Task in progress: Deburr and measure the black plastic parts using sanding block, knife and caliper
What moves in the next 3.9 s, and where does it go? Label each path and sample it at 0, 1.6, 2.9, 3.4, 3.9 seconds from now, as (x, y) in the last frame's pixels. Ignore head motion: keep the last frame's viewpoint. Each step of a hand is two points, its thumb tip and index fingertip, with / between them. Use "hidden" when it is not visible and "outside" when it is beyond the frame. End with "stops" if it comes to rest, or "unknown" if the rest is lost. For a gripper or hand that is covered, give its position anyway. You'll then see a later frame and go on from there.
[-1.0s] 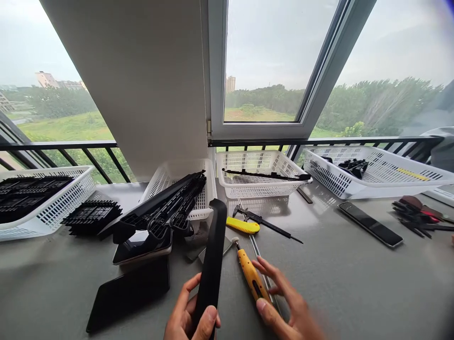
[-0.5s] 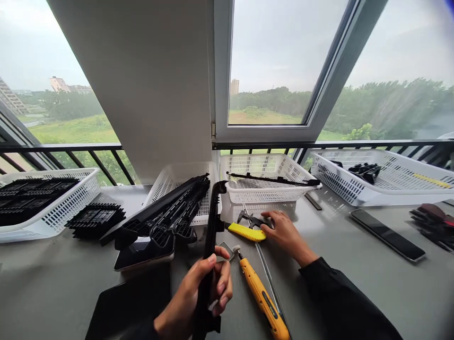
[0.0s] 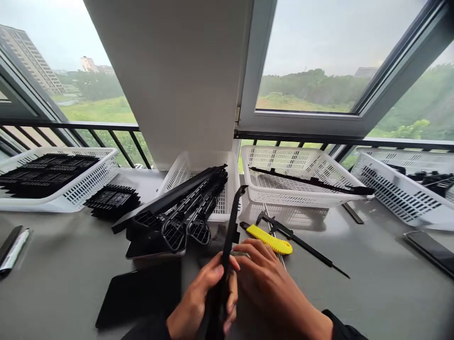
long black plastic trim with curved end: (225, 264) (221, 269) hidden (238, 268) (227, 267)
black caliper: (294, 238) (294, 238) hidden (281, 229) (288, 236)
gray piece of sandpaper: (215, 246) hidden (267, 217) (225, 242) (225, 242)
left hand: (219, 261)/(237, 271) (215, 252)/(235, 275) unknown

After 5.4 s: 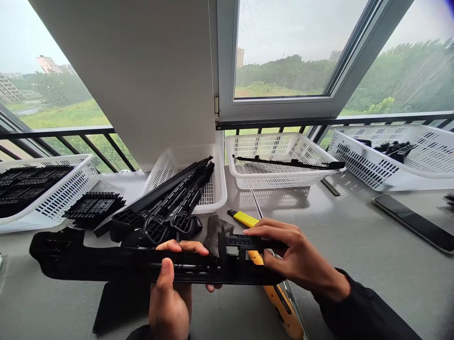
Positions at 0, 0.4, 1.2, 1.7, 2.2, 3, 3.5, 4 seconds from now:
long black plastic trim with curved end: (157, 264) (156, 264) (151, 264) (152, 262) (152, 261) (163, 262) (196, 266) (210, 279)
black caliper: (254, 244) (255, 240) (256, 237) (253, 240) (250, 246) (253, 239) (258, 234) (243, 251)
left hand: (167, 256)/(181, 253) (167, 257)/(181, 253) (168, 252)/(184, 252) (169, 252)/(185, 252) (164, 253)/(184, 250) (162, 251)/(185, 246) (201, 257)/(214, 257) (231, 285)/(236, 266)
right hand: (264, 249)/(241, 239) (263, 246)/(242, 234) (258, 250)/(240, 224) (258, 250)/(240, 224) (263, 259)/(241, 237) (261, 251)/(245, 237) (258, 245)/(249, 231) (250, 260)/(239, 250)

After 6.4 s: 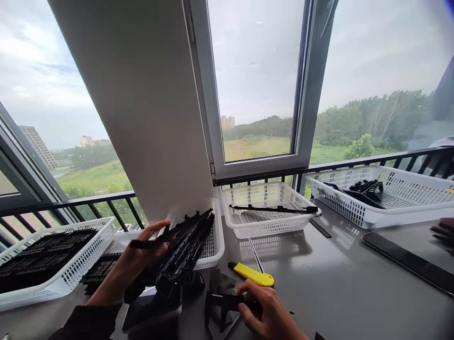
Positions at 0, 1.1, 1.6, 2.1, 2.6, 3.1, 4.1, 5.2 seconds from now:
long black plastic trim with curved end: (167, 242) (166, 253) stops
black caliper: (238, 303) (246, 302) (248, 310) (255, 314) (255, 304) (233, 291) (230, 296) (250, 309)
long black plastic strip with tabs: (275, 209) (275, 209) (275, 209) (275, 209) (269, 211) (295, 217) (268, 269) (244, 292)
left hand: (172, 239)/(171, 223) (216, 331)/(232, 321) (225, 332)/(236, 309) (213, 326)/(237, 310) (218, 319)/(237, 307) (228, 334)/(233, 308) (227, 331)/(227, 302) (232, 327)/(230, 307)
right hand: (242, 310)/(236, 303) (256, 316)/(246, 303) (251, 304)/(245, 307) (293, 220)/(290, 213) (292, 207)/(296, 203) (311, 235)/(311, 247) (277, 284)/(267, 285) (256, 313)/(256, 289)

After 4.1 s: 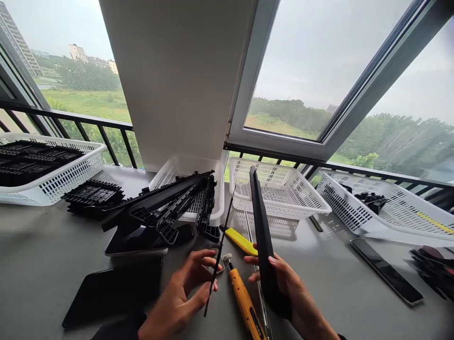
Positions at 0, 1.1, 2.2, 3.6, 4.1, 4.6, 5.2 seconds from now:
black caliper: (219, 253) (239, 270) (269, 279) (255, 265) (252, 266) (256, 266) (262, 269)
long black plastic strip with tabs: (264, 241) (236, 254) (234, 253) (226, 249) (227, 251) (230, 256) (238, 264)
left hand: (211, 282)/(214, 256) (215, 279)/(220, 264) (239, 283)/(250, 280) (215, 263)/(220, 246) (215, 265)/(222, 247) (221, 265)/(225, 250) (229, 279)/(228, 256)
right hand: (268, 255)/(253, 252) (243, 274)/(244, 253) (240, 288)/(234, 268) (256, 263)/(249, 263) (256, 260)/(250, 263) (265, 258)/(257, 268) (274, 259)/(265, 274)

